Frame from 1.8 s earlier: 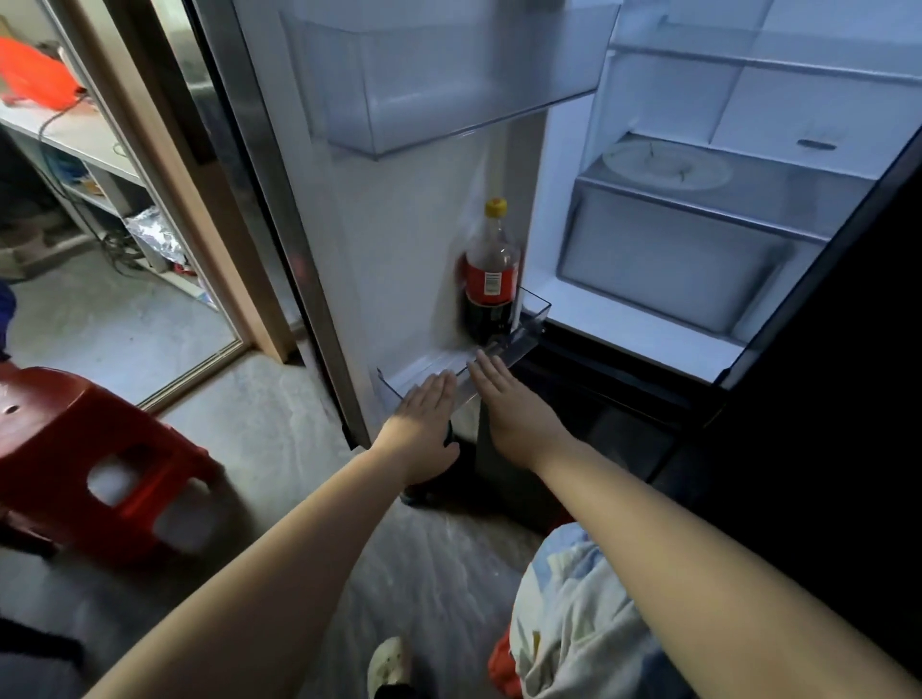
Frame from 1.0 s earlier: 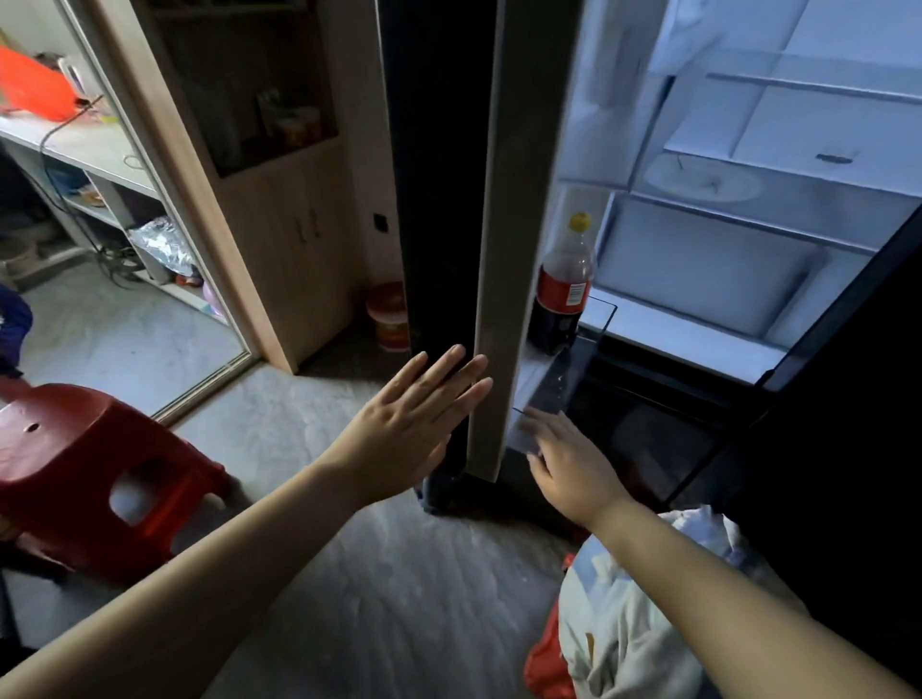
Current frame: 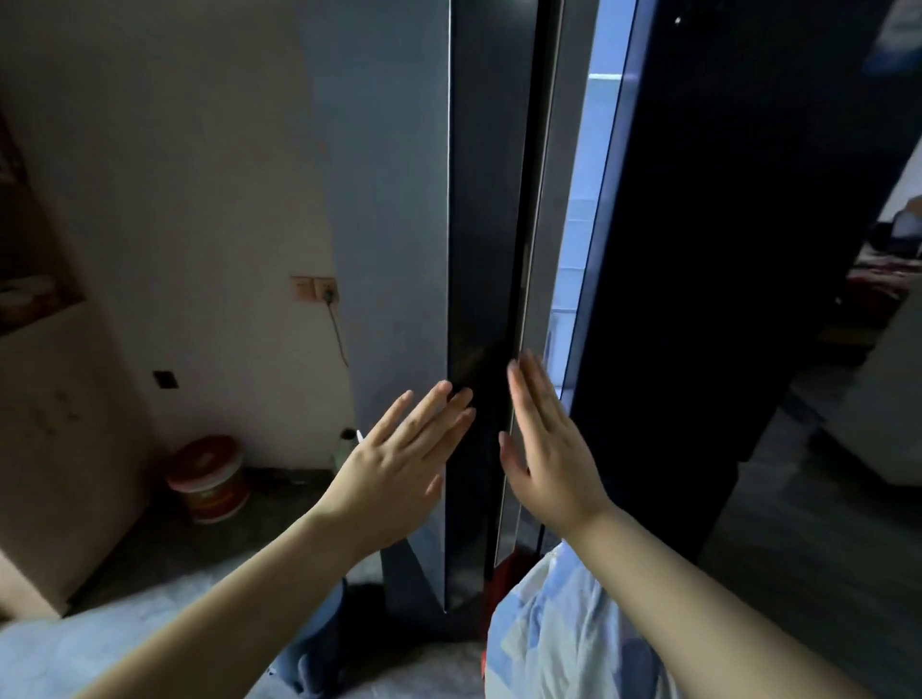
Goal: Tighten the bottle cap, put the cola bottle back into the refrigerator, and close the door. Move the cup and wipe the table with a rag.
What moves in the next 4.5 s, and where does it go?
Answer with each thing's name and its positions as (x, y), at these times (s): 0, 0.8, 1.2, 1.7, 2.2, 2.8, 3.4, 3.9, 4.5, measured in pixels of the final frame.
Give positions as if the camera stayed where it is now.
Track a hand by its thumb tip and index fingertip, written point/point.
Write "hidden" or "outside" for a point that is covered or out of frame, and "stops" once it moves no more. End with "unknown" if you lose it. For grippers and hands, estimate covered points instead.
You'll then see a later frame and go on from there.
black refrigerator door: (439, 288) (510, 207) (491, 183) (468, 177) (460, 188) (520, 204) (520, 204) hidden hidden
left hand: (436, 466)/(461, 403) (516, 321)/(556, 263) (529, 314)/(556, 225) (543, 290)/(565, 211) (543, 286)/(562, 210) (482, 323)/(463, 287) outside unknown
right hand: (502, 428)/(513, 364) (567, 385)/(576, 326) (566, 365)/(571, 308) (563, 352)/(570, 285) (556, 353)/(567, 283) (530, 340)/(525, 329) (47, 476)/(38, 432) unknown

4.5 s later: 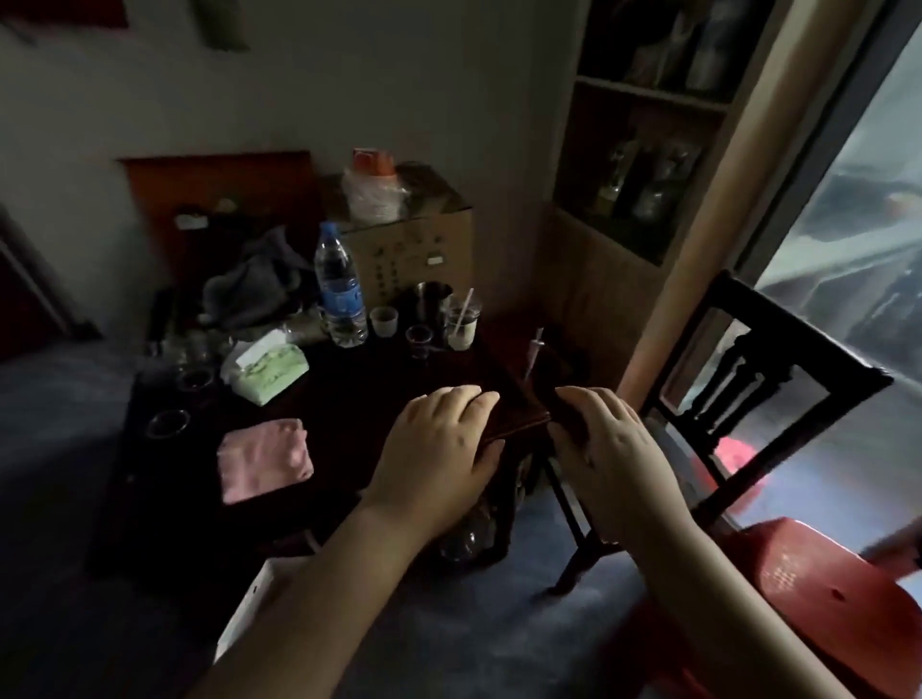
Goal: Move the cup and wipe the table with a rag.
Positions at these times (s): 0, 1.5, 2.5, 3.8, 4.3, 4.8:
small clear plastic cup with brown liquid: (419, 342) (419, 342) (410, 339) (461, 358) (473, 366) (477, 362)
left hand: (500, 437)/(487, 400) (384, 432)/(370, 421) (376, 443)/(368, 434) stops
right hand: (551, 426)/(560, 390) (421, 398)/(422, 390) (398, 342)/(397, 317) (451, 360)/(451, 336) (464, 366)/(468, 343) (437, 398)/(439, 376)

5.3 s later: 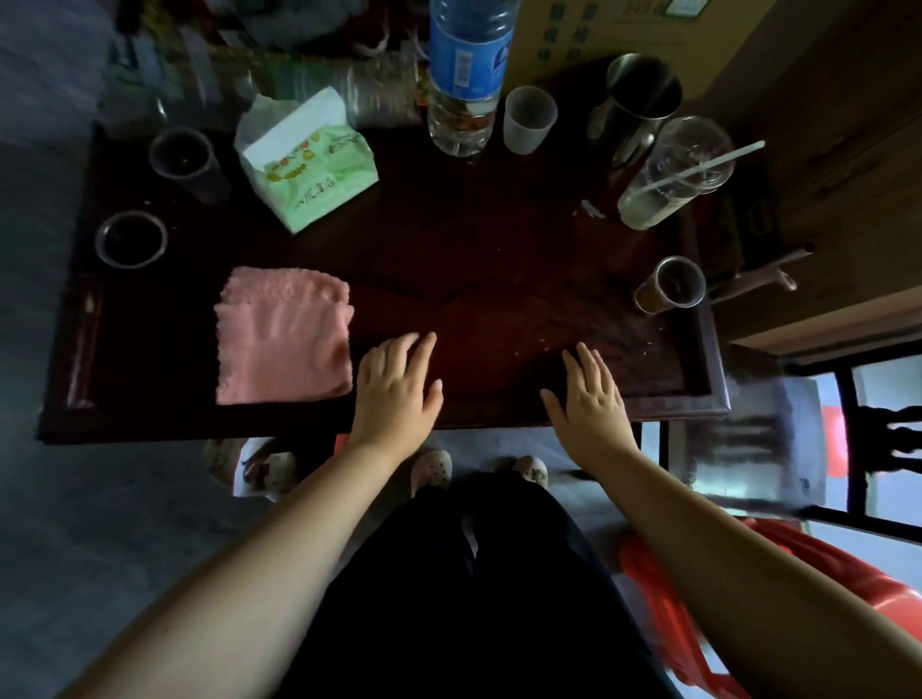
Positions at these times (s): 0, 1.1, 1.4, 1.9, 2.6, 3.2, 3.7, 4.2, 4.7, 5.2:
pink rag: (284, 334) (380, 316) (386, 309) (423, 263) (438, 255) (455, 259) (472, 227) (479, 259) (478, 260) (479, 240)
left hand: (434, 379)/(424, 339) (454, 331)/(411, 293) (437, 337)/(405, 281) (473, 294)/(449, 234) (483, 291)/(463, 234) (502, 300)/(484, 233) (508, 260)/(502, 208) (506, 295)/(513, 245) (494, 288)/(495, 262) (486, 239)/(487, 232)
right hand: (545, 388)/(571, 350) (544, 388)/(568, 354) (546, 378)/(575, 344) (551, 352)/(579, 317) stops

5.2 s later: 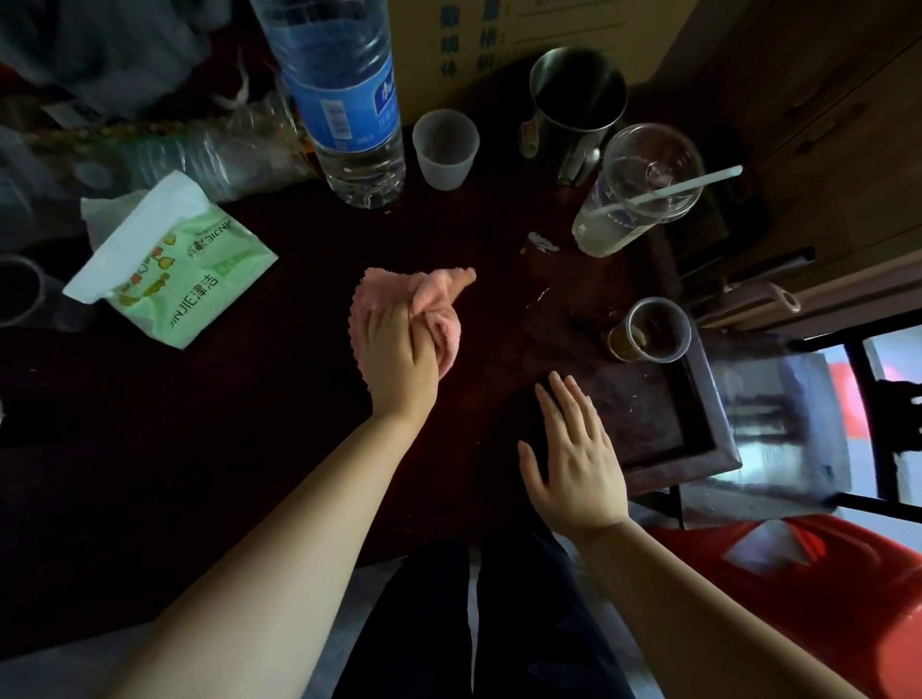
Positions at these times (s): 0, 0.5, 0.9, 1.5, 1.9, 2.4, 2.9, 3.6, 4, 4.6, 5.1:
pink rag: (409, 317) (459, 239) (486, 238) (488, 286) (463, 345) (495, 285) (488, 307) (453, 386) (479, 301) (489, 275) (398, 400)
left hand: (417, 316)/(422, 297) (473, 226)/(468, 213) (521, 243)/(519, 200) (524, 318)/(525, 264) (496, 384)/(500, 326) (540, 314)/(536, 252) (530, 343)/(526, 281) (504, 409)/(487, 345) (534, 320)/(511, 259) (538, 302)/(522, 242) (442, 446)/(437, 372)
right hand: (521, 438)/(542, 385) (519, 439)/(540, 386) (520, 438)/(540, 385) (520, 437)/(541, 384) (524, 439)/(543, 386) (527, 445)/(535, 404) (531, 443)/(539, 413) (546, 457)/(545, 444) (544, 459)/(539, 446) (547, 460)/(543, 446) (490, 471)/(503, 445)

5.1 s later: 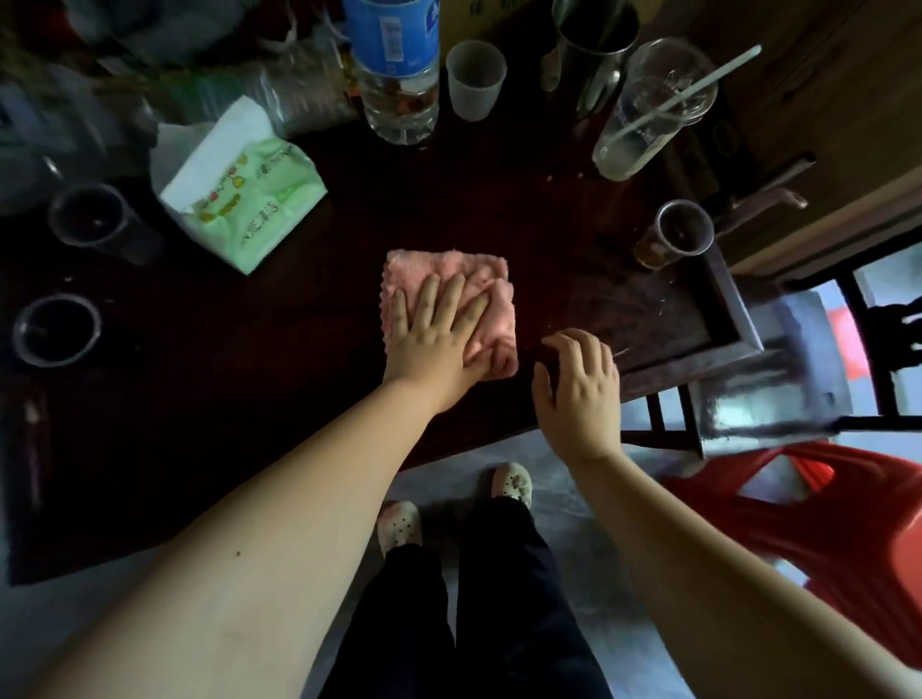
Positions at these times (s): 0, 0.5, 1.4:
pink rag: (449, 313) (289, 379) (193, 420)
left hand: (493, 351)/(483, 285) (342, 402)/(312, 336) (277, 467)/(257, 390)
right hand: (542, 364)/(550, 344) (413, 423)/(438, 385) (376, 445)/(403, 383)

